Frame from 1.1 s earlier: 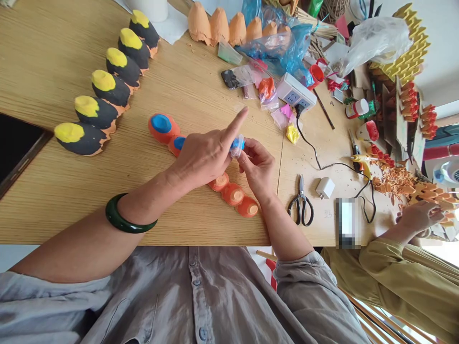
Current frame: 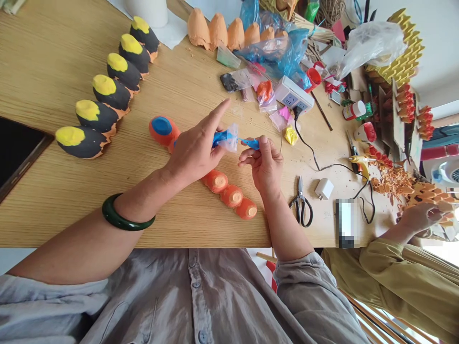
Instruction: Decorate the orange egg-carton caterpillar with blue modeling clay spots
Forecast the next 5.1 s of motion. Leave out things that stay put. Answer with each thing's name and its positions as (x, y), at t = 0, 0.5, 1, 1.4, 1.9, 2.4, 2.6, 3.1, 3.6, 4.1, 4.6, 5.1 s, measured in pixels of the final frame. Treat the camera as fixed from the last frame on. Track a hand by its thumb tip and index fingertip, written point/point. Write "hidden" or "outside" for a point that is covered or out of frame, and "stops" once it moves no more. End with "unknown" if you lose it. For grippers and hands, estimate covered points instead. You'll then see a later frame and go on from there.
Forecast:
small clear bag of blue clay: (225, 139) (224, 138) (225, 139) (228, 145) (238, 137) (240, 145) (237, 153) (238, 137) (235, 147) stops
small piece of blue clay: (251, 143) (253, 143) (263, 150) (253, 157) (255, 159) (259, 158) (256, 156) (269, 139) (255, 143) (242, 148) (244, 148) (246, 148)
left hand: (224, 142)/(230, 101) (221, 143)/(235, 114) (225, 142)/(240, 114) (225, 148)/(239, 120) (240, 145)/(239, 133) (245, 149)/(237, 149) (242, 157)/(236, 158) (232, 135)/(234, 138) (240, 140)/(236, 148) (246, 140)/(235, 150) (249, 138)/(235, 151) (244, 140)/(234, 153)
right hand: (261, 129)/(249, 145) (264, 133)/(251, 143) (265, 126)/(248, 141) (235, 144)/(238, 156) (239, 145)/(242, 156) (243, 145)/(246, 157) (239, 146)/(244, 157) (264, 140)/(266, 126) (241, 150)/(236, 148) (232, 150)/(236, 144) (235, 145)/(238, 142) (232, 145)/(238, 145)

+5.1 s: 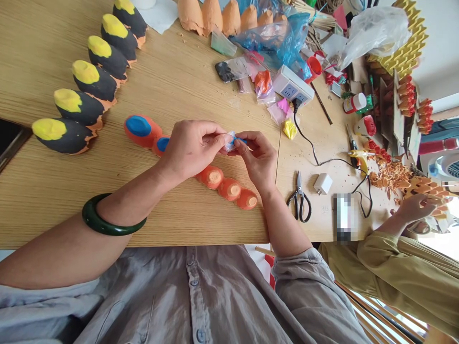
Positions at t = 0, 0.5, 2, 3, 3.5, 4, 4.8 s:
small clear bag of blue clay: (230, 141) (228, 135) (228, 137) (231, 143) (227, 138) (226, 133) (225, 132)
left hand: (240, 133)/(230, 147) (240, 129)/(228, 139) (233, 127)/(227, 138) (233, 136)/(230, 147) (227, 129)/(222, 140) (229, 124)/(219, 140) (225, 121)/(218, 137)
right hand: (228, 138)/(234, 138) (229, 143)/(230, 134) (243, 141)/(238, 134) (233, 143)/(236, 134) (249, 134)/(244, 131) (240, 141)/(237, 139) (256, 123)/(246, 139)

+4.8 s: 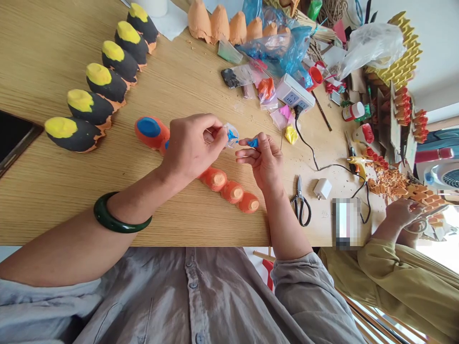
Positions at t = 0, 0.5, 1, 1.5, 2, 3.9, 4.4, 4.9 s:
small clear bag of blue clay: (230, 136) (232, 136) (235, 141) (233, 147) (235, 145) (230, 143) stops
small piece of blue clay: (252, 143) (255, 151) (240, 153) hidden hidden hidden (250, 139) (243, 141)
left hand: (231, 126)/(223, 140) (230, 128)/(222, 140) (232, 134)/(223, 145) (231, 154)/(246, 138) (229, 149)/(231, 149) (226, 148)/(228, 152) (226, 149)/(225, 154) (225, 149)/(223, 154)
right hand: (260, 128)/(249, 143) (253, 130)/(249, 135) (234, 140)/(236, 151) (239, 143)/(242, 155) (249, 143)/(250, 155) (245, 141)/(241, 139) (250, 143)/(243, 137) (246, 143)/(239, 138)

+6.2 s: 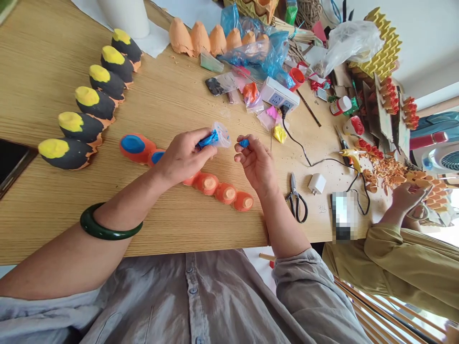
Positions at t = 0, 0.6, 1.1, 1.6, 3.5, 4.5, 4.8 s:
small clear bag of blue clay: hidden (208, 132) (207, 129) hidden (212, 157) (213, 162) (211, 158)
right hand: (251, 128)/(242, 140) (241, 137)/(238, 135) (241, 136)/(238, 138) (252, 127)/(234, 137) (219, 142)/(228, 159) (224, 144)/(231, 161) (224, 146)/(231, 160)

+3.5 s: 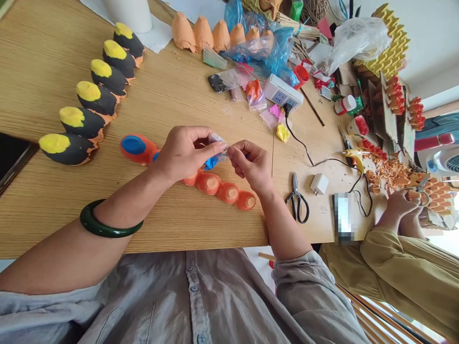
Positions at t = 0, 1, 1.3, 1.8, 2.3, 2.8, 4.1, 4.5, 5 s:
small clear bag of blue clay: (214, 155) (215, 160) (213, 156) (216, 155) (244, 103) (247, 95) stops
small piece of blue clay: hidden hidden hidden hidden (264, 119) (254, 127) (226, 133) (207, 114) (213, 117)
left hand: (228, 145)/(217, 152) (237, 139)/(220, 155) (231, 139)/(221, 150) (228, 137)/(220, 155) (205, 109)/(215, 114) (213, 126)/(225, 122) (221, 137)/(230, 132) (206, 118)/(211, 109) (221, 140)/(234, 131)
right hand: (220, 140)/(230, 157) (226, 142)/(233, 159) (226, 143)/(233, 158) (229, 143)/(234, 160) (252, 86)/(260, 114) (277, 99)/(255, 102) (273, 129)/(236, 119) (276, 125)/(233, 118) (272, 128)/(228, 123)

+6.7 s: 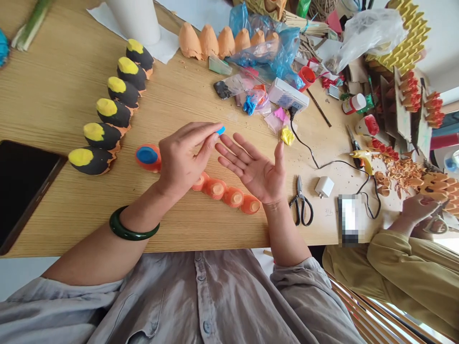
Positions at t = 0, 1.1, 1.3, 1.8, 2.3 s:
small piece of blue clay: (221, 131) (243, 154) (236, 146) (240, 152) (250, 160)
left hand: (214, 134)/(226, 126) (245, 157)/(246, 151) (234, 152)/(244, 142) (241, 151)/(243, 145) (242, 166)/(255, 158)
right hand: (277, 132)/(230, 131) (240, 150)/(229, 145) (246, 148)/(234, 138) (259, 144)/(232, 135) (257, 144)/(225, 143)

